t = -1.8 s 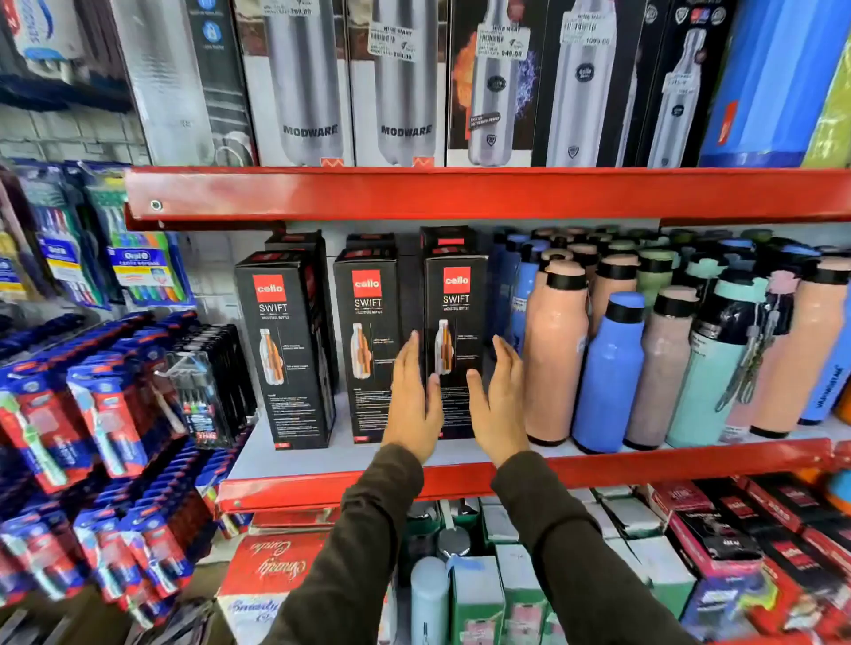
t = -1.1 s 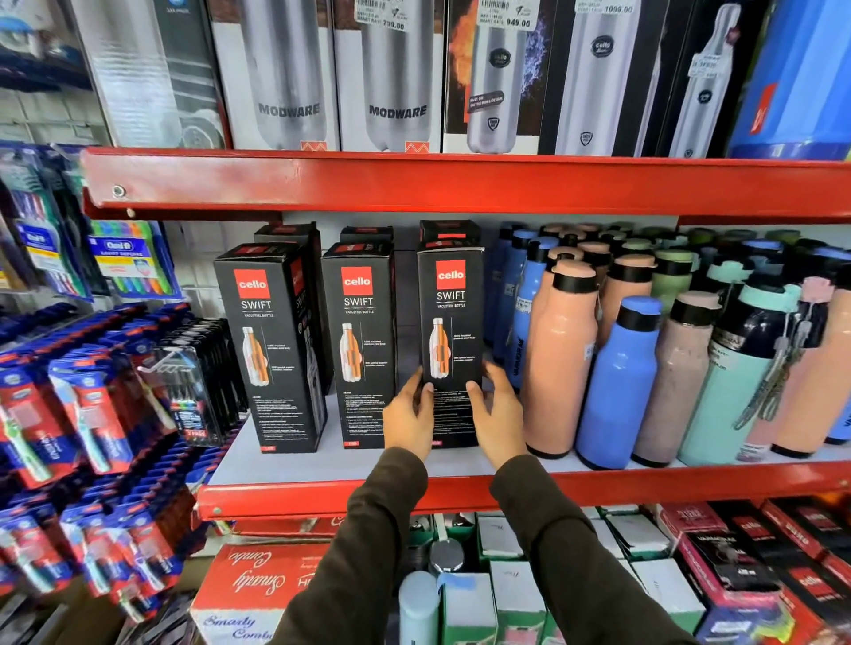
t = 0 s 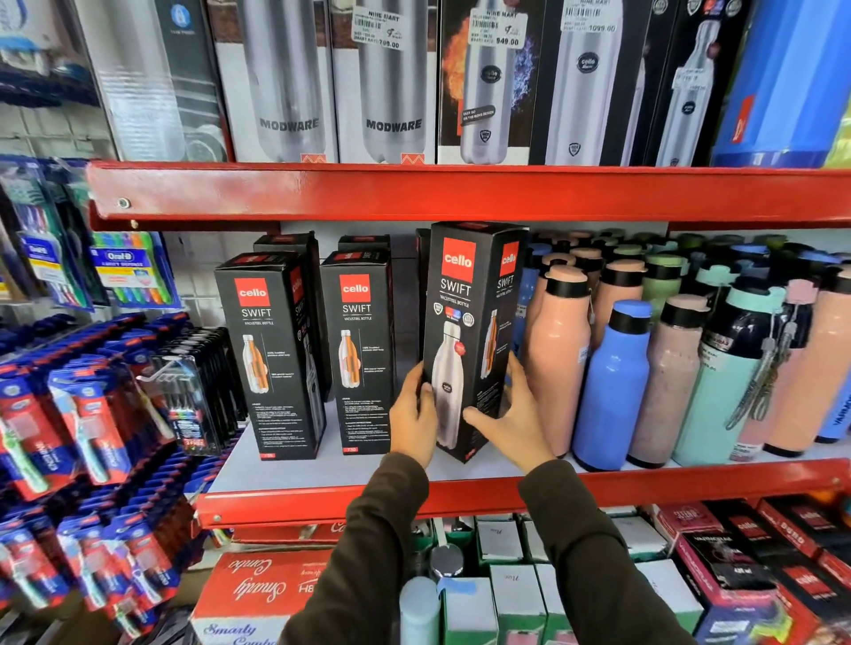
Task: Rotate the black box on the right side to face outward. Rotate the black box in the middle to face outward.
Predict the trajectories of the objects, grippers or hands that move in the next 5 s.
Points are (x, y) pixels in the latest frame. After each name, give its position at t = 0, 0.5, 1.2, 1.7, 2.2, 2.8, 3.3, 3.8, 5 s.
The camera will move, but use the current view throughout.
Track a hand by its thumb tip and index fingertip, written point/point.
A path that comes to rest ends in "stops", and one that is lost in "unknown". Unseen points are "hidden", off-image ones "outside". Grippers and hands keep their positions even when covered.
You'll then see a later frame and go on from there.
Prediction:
black Cello Swift bottle box: (472, 339) (461, 342) (456, 349) stops
black Cello Swift bottle box: (359, 352) (359, 352) (359, 352) (359, 352) (359, 352) (367, 347) (369, 334) (369, 340) (368, 348)
left hand: (426, 385)/(425, 363) (429, 401)/(426, 376) (428, 404)/(423, 383) (416, 396)/(411, 374) (351, 402)/(329, 367) (335, 405)/(334, 389) (314, 409)/(334, 381) (323, 400)/(323, 370) (339, 406)/(335, 384)
right hand: (463, 410)/(493, 345) (477, 405)/(486, 355) (476, 409)/(482, 362) (477, 407)/(481, 388) (402, 405)/(405, 374) (387, 406)/(393, 382) (349, 413)/(384, 371) (349, 416)/(388, 368) (389, 410)/(399, 376)

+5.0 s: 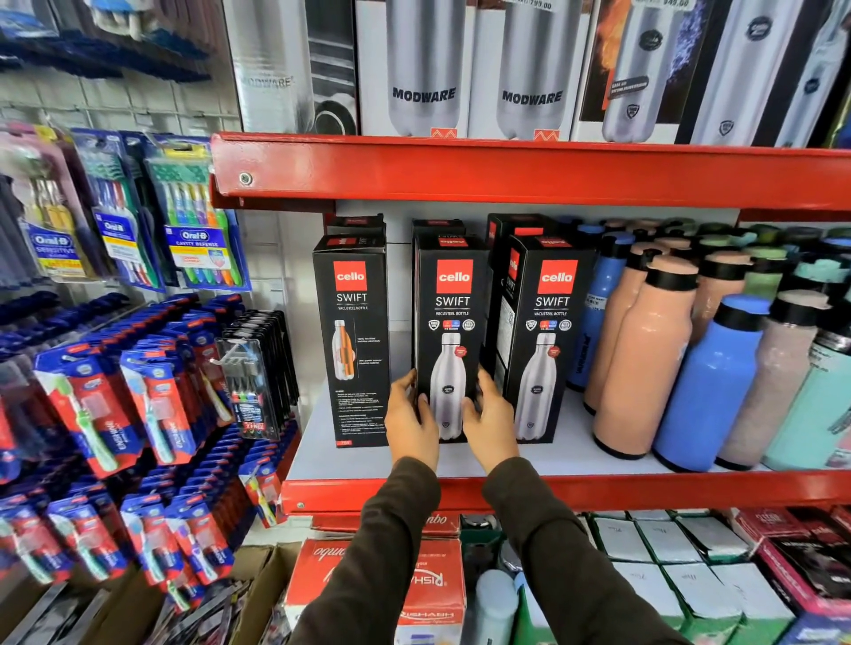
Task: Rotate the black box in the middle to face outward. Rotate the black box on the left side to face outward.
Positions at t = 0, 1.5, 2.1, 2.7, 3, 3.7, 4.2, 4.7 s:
black Cello Swift bottle box: (354, 340) (357, 339) (345, 329) (337, 338) (345, 338) (350, 339) (346, 354) (345, 360)
left hand: (420, 396)/(415, 373) (332, 390)/(330, 368) (298, 373)/(315, 362) (316, 387)/(313, 358) (323, 392)/(319, 364) (324, 387)/(327, 370) (318, 412)/(319, 391) (318, 428)/(313, 406)
right hand: (469, 402)/(476, 366) (377, 393)/(389, 372) (328, 396)/(372, 357) (352, 400)/(381, 359) (368, 398)/(381, 364) (372, 395)/(380, 373) (372, 417)/(382, 393) (373, 429)/(382, 400)

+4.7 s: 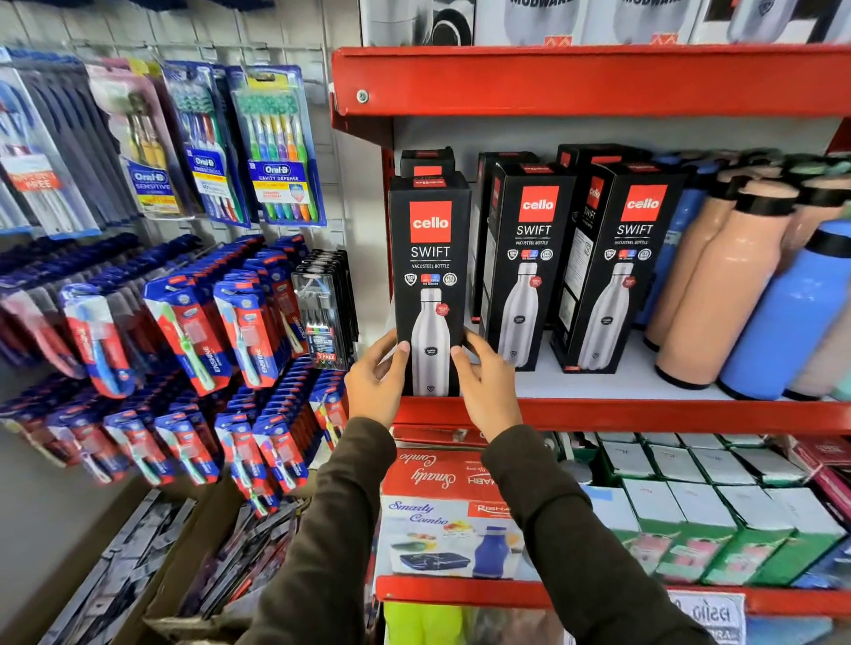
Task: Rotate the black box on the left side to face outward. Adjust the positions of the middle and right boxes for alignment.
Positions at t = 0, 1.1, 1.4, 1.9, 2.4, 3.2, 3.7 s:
black Cello Swift bottle box: (524, 267) (525, 268) (522, 269) (527, 283) (531, 288) (523, 288) (523, 288)
left hand: (407, 347)/(399, 329) (494, 316)/(471, 301) (493, 315)/(487, 311) (495, 335)/(488, 331) (499, 346)/(489, 340) (619, 325)/(592, 294) (583, 320)/(569, 313)
right hand: (457, 349)/(461, 326) (543, 317)/(553, 303) (540, 319)/(545, 311) (547, 341)/(549, 329) (562, 354)/(557, 343) (644, 320)/(654, 300) (630, 318)/(629, 309)

